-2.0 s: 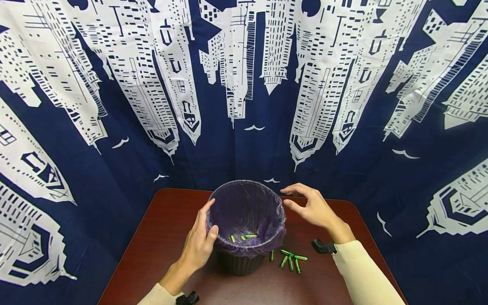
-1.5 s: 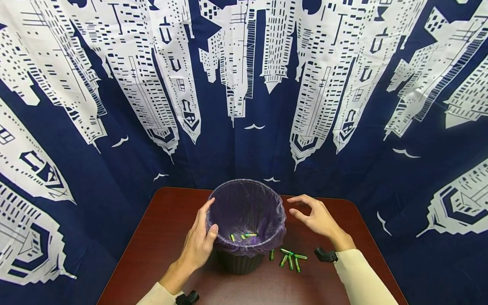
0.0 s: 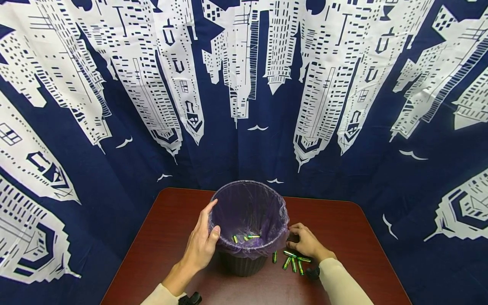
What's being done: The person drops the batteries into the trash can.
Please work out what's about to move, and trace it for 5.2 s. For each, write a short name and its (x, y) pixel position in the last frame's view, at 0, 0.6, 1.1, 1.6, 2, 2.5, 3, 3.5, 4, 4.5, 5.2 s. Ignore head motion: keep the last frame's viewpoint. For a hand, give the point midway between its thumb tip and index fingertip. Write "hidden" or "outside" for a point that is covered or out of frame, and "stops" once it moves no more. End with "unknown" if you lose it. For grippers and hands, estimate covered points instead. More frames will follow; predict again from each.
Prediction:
green AA battery: hidden (296, 240) (297, 239) (303, 233) (306, 227) (302, 218) (301, 212) (297, 200) (290, 194) (277, 191) (260, 187)
right hand: (292, 239) (300, 243) (303, 241) (308, 236) (310, 227) (305, 219) (304, 214) (300, 202) (294, 195) (280, 191) (261, 188)

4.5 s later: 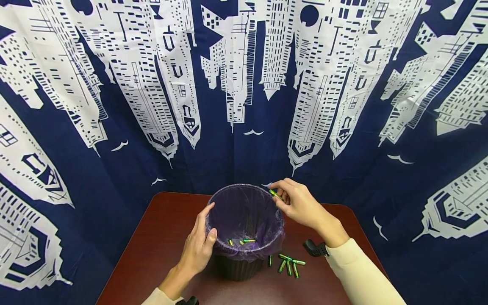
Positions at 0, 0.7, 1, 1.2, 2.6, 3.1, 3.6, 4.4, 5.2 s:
green AA battery: (273, 193) (256, 190) (251, 191) (248, 193) (239, 244) stops
right hand: (276, 194) (257, 191) (253, 191) (251, 192) (268, 198) (280, 200) (290, 205) (303, 220) (307, 248)

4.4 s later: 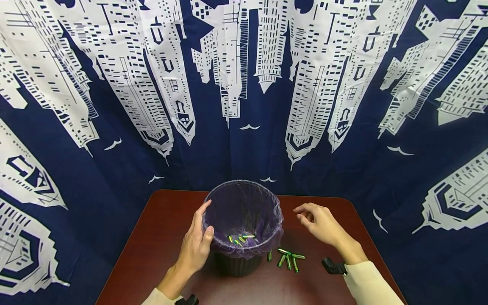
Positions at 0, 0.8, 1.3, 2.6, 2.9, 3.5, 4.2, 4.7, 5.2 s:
green AA battery: (298, 256) (298, 256) (298, 256) (296, 255) (298, 254) (301, 245) (300, 229) (299, 212) (295, 196)
right hand: (302, 215) (306, 243) (305, 252) (302, 257) (303, 255) (308, 248) (307, 230) (305, 212) (302, 196)

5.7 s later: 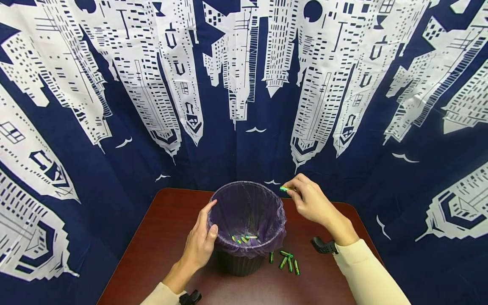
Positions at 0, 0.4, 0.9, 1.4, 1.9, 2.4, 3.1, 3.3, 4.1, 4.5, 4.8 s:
green AA battery: (284, 189) (272, 188) (259, 189) (249, 185) (244, 242) stops
right hand: (291, 191) (279, 189) (265, 191) (255, 188) (258, 190) (264, 195) (281, 197) (285, 198) (293, 208) (296, 217) (300, 228)

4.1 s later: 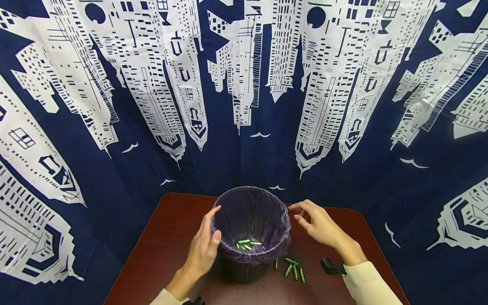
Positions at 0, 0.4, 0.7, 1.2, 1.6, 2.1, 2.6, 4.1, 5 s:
green AA battery: (302, 275) (302, 275) (302, 275) (302, 275) (302, 275) (302, 275) (301, 276) (308, 252) (301, 222)
right hand: (298, 214) (301, 222) (305, 234) (307, 261) (307, 276) (307, 277) (306, 278) (313, 254) (308, 224)

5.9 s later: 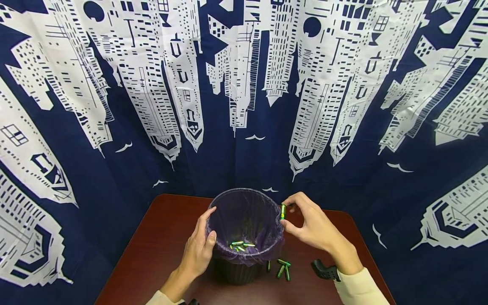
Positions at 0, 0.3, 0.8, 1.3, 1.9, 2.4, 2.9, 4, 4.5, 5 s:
green AA battery: (283, 212) (272, 209) (262, 204) (256, 202) (247, 198) hidden hidden hidden hidden hidden
right hand: (288, 215) (277, 212) (267, 207) (262, 205) (252, 200) (258, 199) (274, 199) (298, 223) (296, 243) (294, 267)

